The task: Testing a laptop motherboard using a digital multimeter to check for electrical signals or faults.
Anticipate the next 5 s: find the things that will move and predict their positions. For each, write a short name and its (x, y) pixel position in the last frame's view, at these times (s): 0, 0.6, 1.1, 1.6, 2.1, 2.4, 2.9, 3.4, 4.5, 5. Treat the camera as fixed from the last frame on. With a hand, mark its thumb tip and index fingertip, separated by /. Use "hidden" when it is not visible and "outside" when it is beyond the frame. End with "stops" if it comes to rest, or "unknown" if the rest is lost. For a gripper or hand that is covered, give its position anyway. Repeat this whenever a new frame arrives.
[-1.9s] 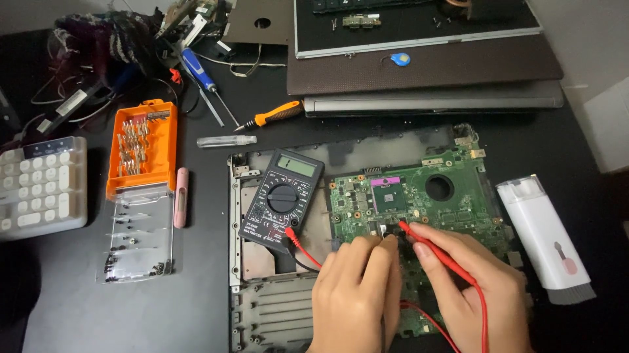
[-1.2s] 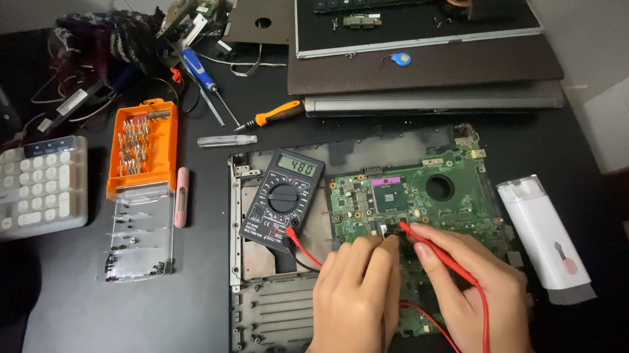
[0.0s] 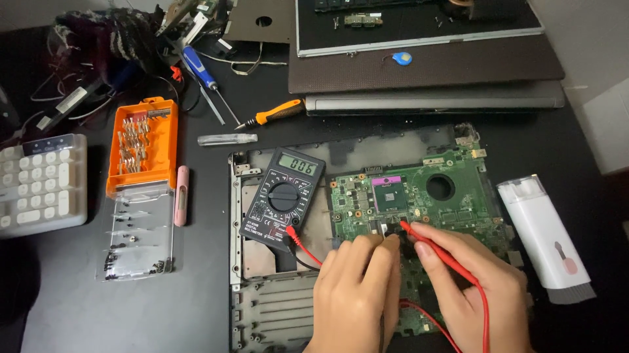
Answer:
red multimeter probe: (436, 251) (436, 250) (434, 227) (397, 202) (397, 206) (396, 208) (395, 208) (394, 211) (391, 219) (390, 220)
black multimeter probe: (387, 236) (387, 236) (312, 249) (301, 234) (291, 219) (287, 205) (291, 212) (297, 225) (308, 235) (312, 237)
left hand: (396, 252)/(396, 241) (396, 254)/(397, 243) (327, 232)/(328, 236) (331, 229)/(334, 236) (315, 215)/(314, 217) (317, 207)/(318, 203) (314, 213)/(313, 210) (317, 219)/(315, 216) (318, 223)/(317, 230) (323, 226)/(323, 229)
right hand: (422, 247)/(413, 229) (422, 247)/(412, 229) (413, 230)/(410, 224) (380, 204)/(376, 205) (379, 209)/(375, 208) (378, 213)/(370, 207) (375, 212)/(369, 207) (374, 213)/(368, 208) (373, 216)/(371, 215) (371, 217)/(369, 215)

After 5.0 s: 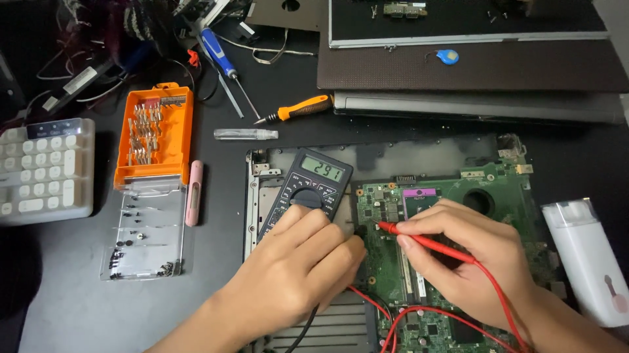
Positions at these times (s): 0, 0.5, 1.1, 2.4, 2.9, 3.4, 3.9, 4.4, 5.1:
left hand: (353, 246)/(352, 249) (356, 247)/(350, 249) (353, 243)/(343, 250) (340, 235)/(329, 262) (352, 240)/(350, 238) stops

